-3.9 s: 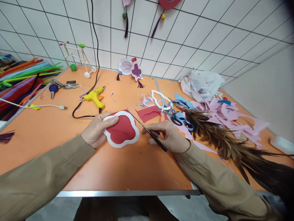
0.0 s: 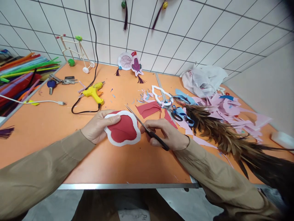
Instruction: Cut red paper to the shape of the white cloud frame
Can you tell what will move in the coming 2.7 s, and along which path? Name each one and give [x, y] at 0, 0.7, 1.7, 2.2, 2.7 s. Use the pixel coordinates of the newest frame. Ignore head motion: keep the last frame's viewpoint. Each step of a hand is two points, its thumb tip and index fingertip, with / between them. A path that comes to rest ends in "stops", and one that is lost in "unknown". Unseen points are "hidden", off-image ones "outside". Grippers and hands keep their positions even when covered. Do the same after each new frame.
red paper with white cloud frame: [123, 128] [122, 127] [122, 129] [122, 133] [122, 135]
black-handled scissors: [147, 130] [145, 128] [154, 128] [159, 131] [160, 131]
left hand: [124, 117]/[125, 119] [123, 116]/[125, 118] [125, 121]/[126, 123] [127, 126]/[128, 128] [128, 128]/[130, 128]
right hand: [146, 142]/[143, 136] [141, 139]/[142, 133] [156, 138]/[147, 134] [163, 143]/[153, 136] [163, 146]/[154, 139]

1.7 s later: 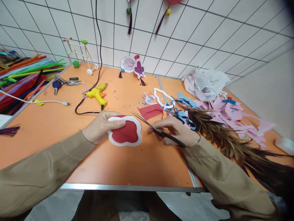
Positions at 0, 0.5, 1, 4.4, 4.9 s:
red paper with white cloud frame: [125, 131] [125, 135] [125, 136] [126, 144] [126, 145]
black-handled scissors: [156, 130] [162, 133] [162, 134] hidden hidden
left hand: [129, 123]/[129, 125] [130, 128]/[131, 129] [131, 130]/[133, 130] [134, 141]/[137, 141] [134, 143]/[137, 143]
right hand: [159, 141]/[150, 136] [166, 146]/[156, 139] [166, 149]/[157, 141] unknown

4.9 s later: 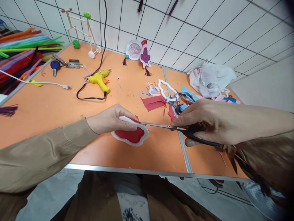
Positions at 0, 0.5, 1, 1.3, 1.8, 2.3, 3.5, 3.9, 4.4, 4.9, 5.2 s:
red paper with white cloud frame: [130, 131] [130, 128] [131, 117] [130, 113] [131, 116] [131, 119] [134, 116] [129, 117] [120, 126] [126, 112] [131, 120]
black-handled scissors: hidden hidden [168, 105] [158, 115] [153, 108] [148, 112] [153, 113] [153, 113] [150, 111] [150, 114] [152, 112]
left hand: [139, 130]/[141, 130] [138, 124]/[138, 124] [133, 106]/[134, 108] [129, 100]/[131, 100] [136, 108]/[135, 111] [138, 111]/[136, 114] [135, 105]/[139, 105] [134, 104]/[133, 111] [132, 116]/[126, 123] [137, 103]/[132, 110] [135, 102]/[131, 111]

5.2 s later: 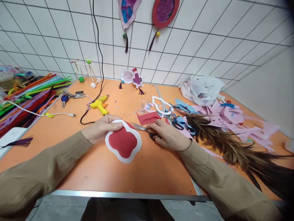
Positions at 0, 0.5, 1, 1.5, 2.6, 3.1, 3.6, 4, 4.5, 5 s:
red paper with white cloud frame: [123, 141] [124, 142] [103, 163] [109, 167] hidden hidden [114, 159] [114, 155] [122, 144] [121, 142]
black-handled scissors: [147, 130] [149, 126] [163, 144] [159, 147] [154, 150] [155, 149] [154, 149] [161, 144] [163, 140] [159, 138]
left hand: [124, 125]/[123, 132] [125, 127]/[124, 135] [109, 163]/[112, 158] [131, 174]/[126, 165] unknown
right hand: [157, 135]/[147, 129] [150, 138]/[147, 129] [182, 145]/[160, 146] [176, 151]/[161, 151] [166, 149]/[155, 150] [165, 150]/[157, 151] [163, 154]/[157, 154] [175, 156]/[161, 150] [171, 155]/[157, 143] [165, 145]/[152, 141]

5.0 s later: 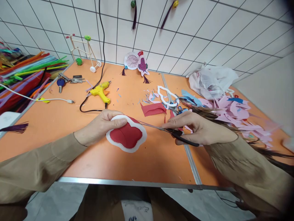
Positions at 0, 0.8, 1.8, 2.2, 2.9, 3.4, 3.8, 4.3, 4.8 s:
red paper with white cloud frame: [126, 133] [125, 134] [125, 135] [129, 139] [131, 139] [130, 137] [129, 133] [125, 130] [124, 130]
black-handled scissors: [168, 131] [170, 133] [153, 128] [148, 127] [148, 130] [148, 130] [148, 129] [152, 127] [158, 130]
left hand: [130, 120]/[129, 129] [129, 122]/[129, 130] [127, 119]/[124, 128] [134, 124]/[128, 133] [138, 127]/[134, 135] [136, 125]/[133, 133] [133, 121]/[133, 128] [128, 120]/[128, 126] [126, 120]/[126, 128]

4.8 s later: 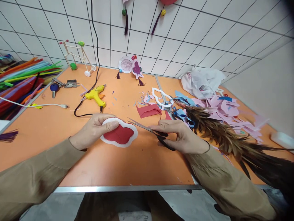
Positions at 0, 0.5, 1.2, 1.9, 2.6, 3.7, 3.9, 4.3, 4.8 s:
red paper with white cloud frame: [119, 133] [118, 131] [118, 132] [118, 131] [120, 127] [123, 132] [124, 135] [123, 137] [120, 124]
black-handled scissors: [153, 131] [153, 133] [153, 134] [158, 127] [144, 129] [142, 136] stops
left hand: [120, 122]/[121, 130] [120, 123]/[121, 129] [121, 125]/[124, 130] [120, 123]/[122, 128] [118, 112]/[119, 119] [121, 118]/[123, 129] [122, 119]/[127, 126] [126, 128]/[123, 135] [117, 115]/[119, 120]
right hand: [158, 138]/[147, 130] [160, 136]/[148, 132] [161, 137]/[149, 134] [159, 130]/[149, 125] [148, 133]/[142, 130] [128, 122]/[129, 124] [126, 124]/[128, 127] [122, 126]/[124, 127] [130, 125]/[132, 122]

